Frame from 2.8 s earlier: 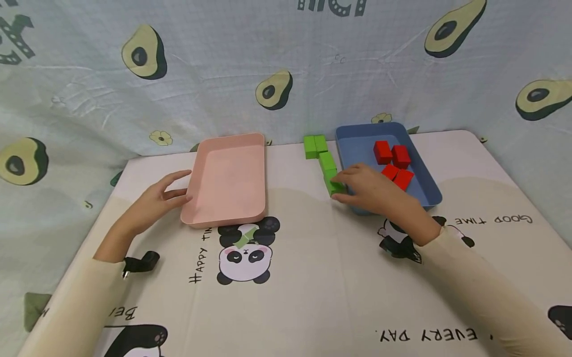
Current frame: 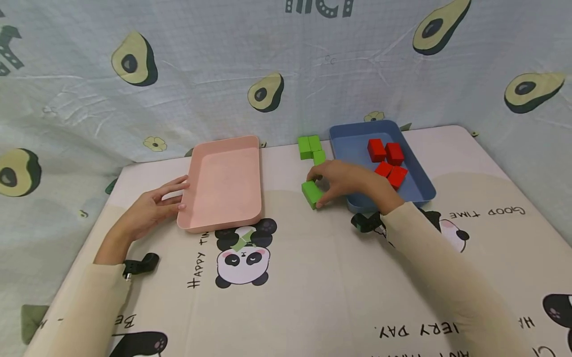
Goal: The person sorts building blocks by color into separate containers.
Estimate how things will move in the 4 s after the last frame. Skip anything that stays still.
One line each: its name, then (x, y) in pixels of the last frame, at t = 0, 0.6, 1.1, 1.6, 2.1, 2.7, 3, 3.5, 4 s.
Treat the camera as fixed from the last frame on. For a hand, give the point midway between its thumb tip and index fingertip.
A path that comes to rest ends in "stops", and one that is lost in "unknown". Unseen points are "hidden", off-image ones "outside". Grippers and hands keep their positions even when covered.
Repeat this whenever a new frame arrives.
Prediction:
green rectangular block: (313, 194) (300, 196) (296, 202) (296, 203) (295, 199) (292, 194) (288, 191) (282, 188) (274, 187)
right hand: (309, 195) (293, 197) (288, 204) (290, 206) (287, 202) (285, 196) (281, 193) (275, 191) (267, 190)

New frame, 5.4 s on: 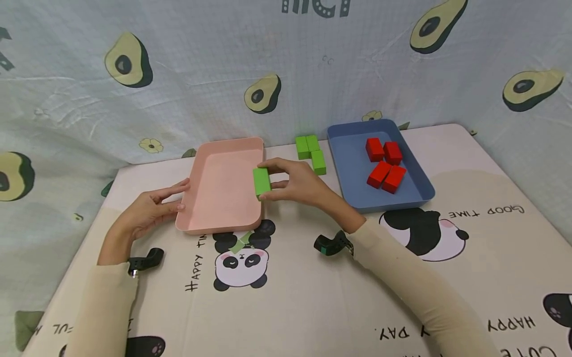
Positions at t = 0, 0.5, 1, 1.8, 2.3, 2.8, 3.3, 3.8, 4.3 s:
green rectangular block: (262, 181) (251, 183) (245, 183) (236, 185) (229, 186) (224, 185) (221, 184) stops
right hand: (255, 182) (246, 184) (239, 183) (229, 186) (221, 186) (216, 185) (214, 185) (213, 183) (212, 187)

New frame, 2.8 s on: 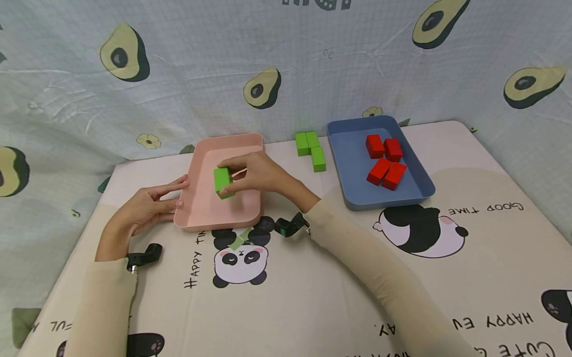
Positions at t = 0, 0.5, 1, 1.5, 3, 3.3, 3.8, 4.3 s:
green rectangular block: (223, 181) (220, 181) (220, 180) (218, 183) (213, 187) (214, 189) (211, 196) (207, 197)
right hand: (216, 182) (213, 181) (213, 180) (211, 184) (208, 188) (209, 190) (206, 197) (201, 199)

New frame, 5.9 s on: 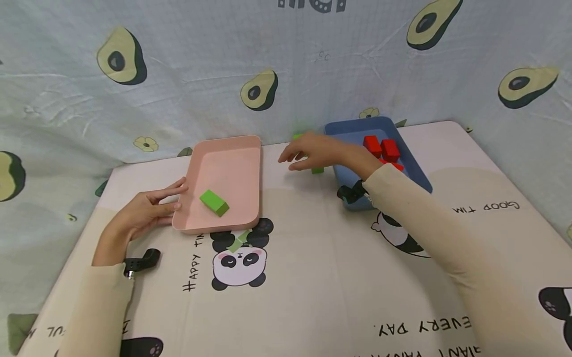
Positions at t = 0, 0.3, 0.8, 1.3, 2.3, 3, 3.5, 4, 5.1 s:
green rectangular block: (317, 167) (317, 167) (317, 167) (316, 161) (310, 164) (302, 166) (298, 168) (296, 171) (281, 178)
right hand: (281, 167) (301, 160) (310, 158) (307, 163) (302, 165) (294, 169) (290, 171) (288, 175) (273, 181)

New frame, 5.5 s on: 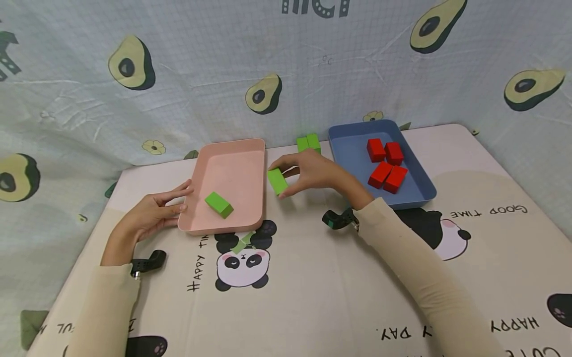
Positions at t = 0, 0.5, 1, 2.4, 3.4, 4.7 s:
green rectangular block: (278, 181) (273, 182) (270, 184) (264, 187) (256, 188) (244, 187)
right hand: (271, 185) (266, 185) (263, 186) (258, 190) (250, 191) (238, 190)

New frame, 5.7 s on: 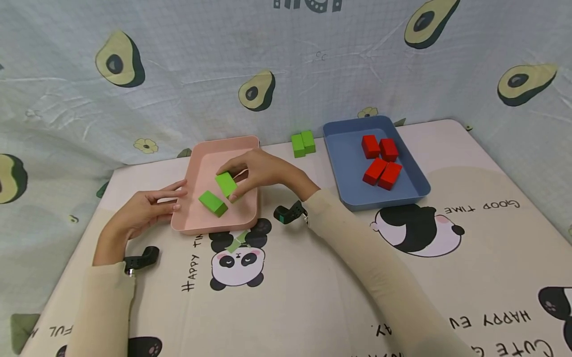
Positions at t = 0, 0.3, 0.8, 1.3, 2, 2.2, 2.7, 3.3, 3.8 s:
right hand: (221, 187) (219, 187) (218, 185) (219, 183) (218, 184) (222, 180) (247, 164) (287, 148) (291, 151)

